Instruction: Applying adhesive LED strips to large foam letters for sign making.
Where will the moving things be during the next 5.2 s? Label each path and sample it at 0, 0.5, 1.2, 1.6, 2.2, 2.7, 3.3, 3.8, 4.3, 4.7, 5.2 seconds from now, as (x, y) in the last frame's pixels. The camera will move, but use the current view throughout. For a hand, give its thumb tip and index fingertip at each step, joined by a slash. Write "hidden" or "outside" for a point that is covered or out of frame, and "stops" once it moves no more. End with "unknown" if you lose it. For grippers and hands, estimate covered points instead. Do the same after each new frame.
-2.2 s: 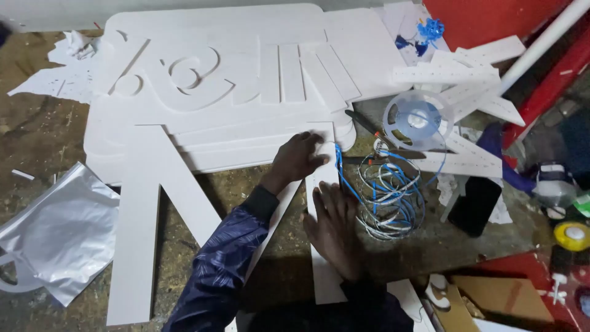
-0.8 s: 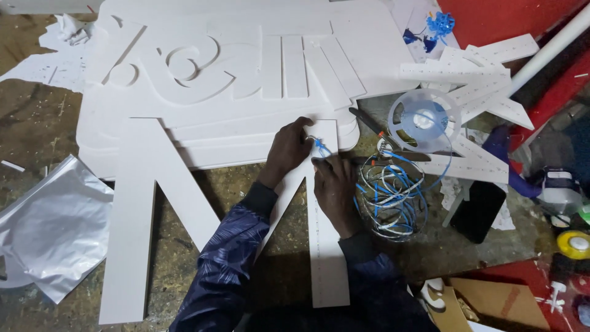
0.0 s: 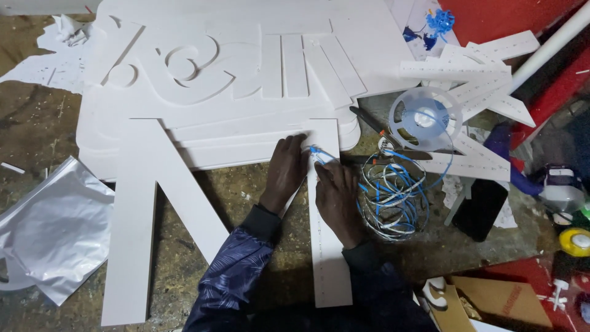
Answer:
white LED strip with blue backing: (319, 154) (319, 155) (315, 158) (290, 170) (299, 180) (295, 187) (314, 193) (314, 190) (319, 185) (322, 188) (320, 201)
left hand: (308, 152)/(307, 136) (311, 154)/(309, 141) (307, 160)/(306, 151) (282, 176)/(287, 165) (291, 179)/(295, 170) (281, 190)/(283, 174) (328, 199)/(329, 202) (330, 195)/(334, 203) (328, 193)/(330, 171) (331, 199)/(329, 169) (305, 168)/(315, 163)
right hand: (322, 184)/(314, 167) (322, 183)/(313, 167) (332, 169)/(331, 169) (265, 212)/(263, 215) (292, 228)/(286, 222) (308, 204)/(303, 201) (322, 198)/(324, 187) (323, 195)/(317, 183) (331, 182)/(319, 174) (331, 186)/(325, 185) (333, 226)/(330, 231)

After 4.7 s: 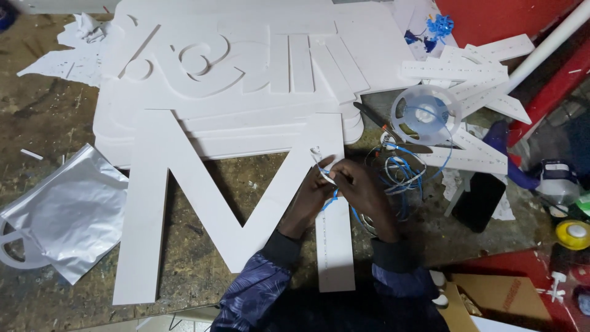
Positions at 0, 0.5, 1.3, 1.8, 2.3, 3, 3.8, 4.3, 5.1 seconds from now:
white LED strip with blue backing: (327, 176) (325, 186) (301, 190) (299, 189) (297, 189) (298, 192) (295, 200) (291, 189) (290, 191)
left hand: (335, 187)/(333, 159) (311, 155)/(321, 151) (284, 163)/(289, 156) (300, 158)/(297, 155) (296, 159)/(290, 161) (297, 160)/(295, 166) (305, 171)/(301, 184) (251, 191)/(248, 187) (281, 167)/(278, 167)
right hand: (336, 173)/(330, 172) (338, 208)/(335, 214) (322, 157)/(318, 148) (321, 147)/(316, 143) (322, 149)/(318, 144) (325, 148)/(326, 144) (322, 165)/(315, 155) (320, 165)/(315, 153) (317, 166)/(314, 155)

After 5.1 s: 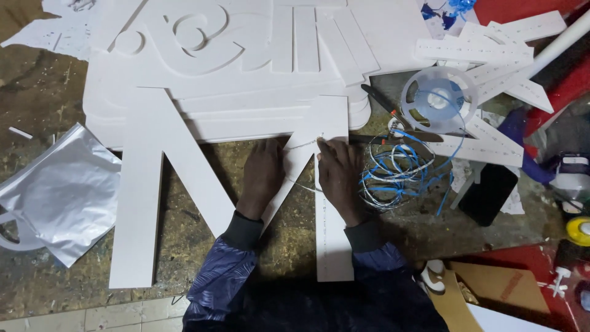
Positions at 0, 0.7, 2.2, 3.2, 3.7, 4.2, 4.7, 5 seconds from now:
large white foam letter M: (231, 222) (231, 222) (235, 227) (273, 165) stops
white LED strip with blue backing: (290, 180) (300, 178) (302, 171) (316, 142) (312, 171) (295, 161) (286, 180) (295, 179)
left hand: (282, 154)/(278, 154) (293, 165)/(296, 163) (302, 189)/(296, 165) (305, 129)/(300, 120) (317, 161)/(306, 151) (273, 131)/(265, 122) (286, 141)/(283, 141) (296, 138)/(299, 139)
right hand: (320, 155)/(317, 143) (321, 160)/(306, 145) (315, 181)/(329, 152) (328, 187)/(336, 167) (318, 199)/(313, 183) (427, 191)/(421, 190) (328, 166)/(318, 149) (324, 110)/(316, 85)

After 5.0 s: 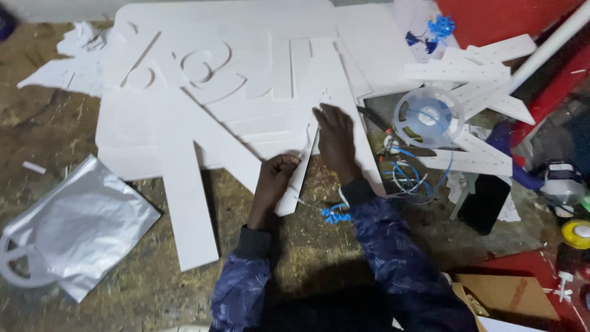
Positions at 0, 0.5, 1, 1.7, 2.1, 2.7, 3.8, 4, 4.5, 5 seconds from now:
white LED strip with blue backing: (299, 198) (308, 179) (304, 191) (295, 209) (293, 209) (302, 217) (305, 223) (305, 224) (304, 223) (303, 214)
left hand: (297, 159)/(300, 160) (294, 148)/(308, 156) (297, 187)/(305, 195) (288, 194)/(287, 191) (274, 194)/(279, 186) (303, 189)/(290, 185) (291, 192)/(292, 188) (290, 194)/(294, 193) stops

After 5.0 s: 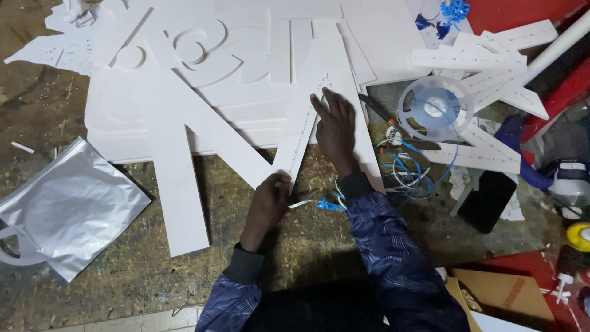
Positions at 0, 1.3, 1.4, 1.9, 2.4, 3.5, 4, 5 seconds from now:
white LED strip with blue backing: (298, 205) (296, 209) (298, 214) (303, 223) (293, 218) (319, 223) (334, 226) (335, 254)
left hand: (287, 186)/(291, 182) (289, 184)/(293, 181) (290, 184)/(294, 180) (297, 198)/(284, 188) (287, 212)/(283, 207) (312, 227)/(317, 220) (321, 222)/(321, 218) (265, 170)/(267, 154)
right hand: (322, 122)/(311, 97) (305, 171)/(289, 153) (301, 183)/(286, 165) (301, 192)/(284, 170) (305, 191)/(283, 175) (327, 221)/(320, 216) (359, 246)/(355, 240) (385, 230)/(375, 228)

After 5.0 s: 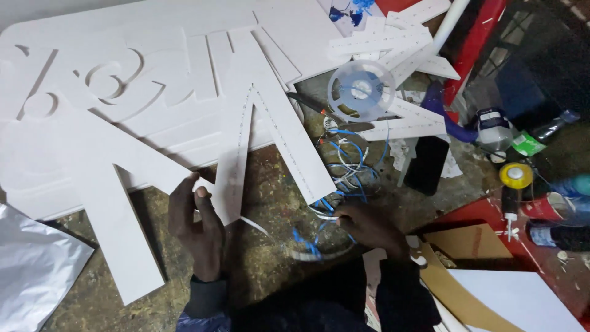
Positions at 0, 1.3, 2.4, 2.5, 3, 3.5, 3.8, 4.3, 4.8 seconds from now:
white LED strip with blue backing: (300, 252) (287, 251) (246, 244) (247, 242) (244, 241) (245, 241) (244, 240) (239, 230) (238, 230)
left hand: (194, 189)/(194, 172) (207, 216)/(204, 214) (227, 220)/(221, 211) (225, 219)/(218, 211) (222, 216)/(216, 212) (226, 215)/(219, 210) (222, 215)/(216, 209) (218, 207)/(216, 210) (219, 206)/(214, 206)
right hand: (341, 216)/(333, 217) (347, 180)/(340, 174) (236, 192)/(219, 181) (237, 192)/(220, 181) (236, 192)/(217, 180) (241, 205)/(219, 191) (245, 214)/(222, 202) (244, 212)/(223, 201) (220, 203)/(227, 200)

